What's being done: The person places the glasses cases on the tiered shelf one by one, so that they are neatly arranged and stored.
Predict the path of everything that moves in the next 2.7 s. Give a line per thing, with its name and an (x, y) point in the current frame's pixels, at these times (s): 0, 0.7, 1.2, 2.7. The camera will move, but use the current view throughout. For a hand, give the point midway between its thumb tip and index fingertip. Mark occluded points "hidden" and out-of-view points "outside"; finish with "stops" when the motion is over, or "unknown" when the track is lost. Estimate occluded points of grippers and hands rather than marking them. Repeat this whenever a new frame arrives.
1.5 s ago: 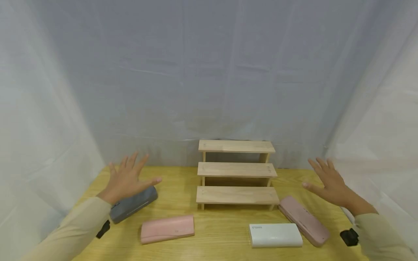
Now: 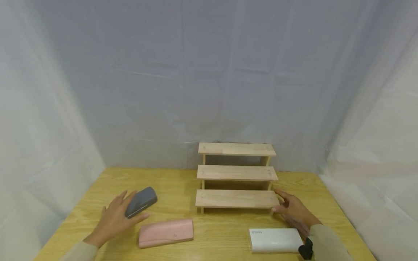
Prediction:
dark gray glasses case: (135, 204) (132, 205) (132, 205) (156, 186)
left hand: (139, 200) (120, 207) (115, 210) (138, 189)

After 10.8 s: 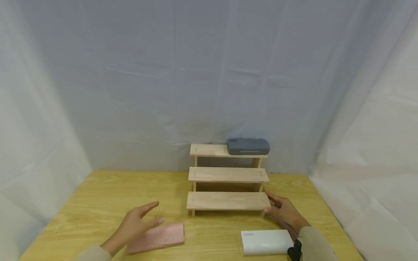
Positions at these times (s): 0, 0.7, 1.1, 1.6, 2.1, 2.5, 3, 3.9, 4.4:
light pink flap glasses case: (157, 238) (157, 238) (156, 237) (155, 238) (155, 238) (155, 238) (156, 225) (166, 200) (170, 192)

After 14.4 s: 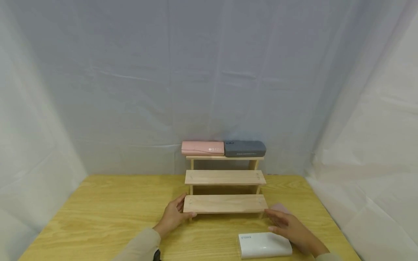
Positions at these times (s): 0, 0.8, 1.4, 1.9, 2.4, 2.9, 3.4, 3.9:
white glasses case: (265, 245) (264, 245) (263, 245) (261, 245) (260, 245) (255, 243) (244, 231) (228, 215)
right hand: (260, 215) (261, 235) (261, 238) (260, 234) (263, 236) (259, 232) (249, 224) (233, 208)

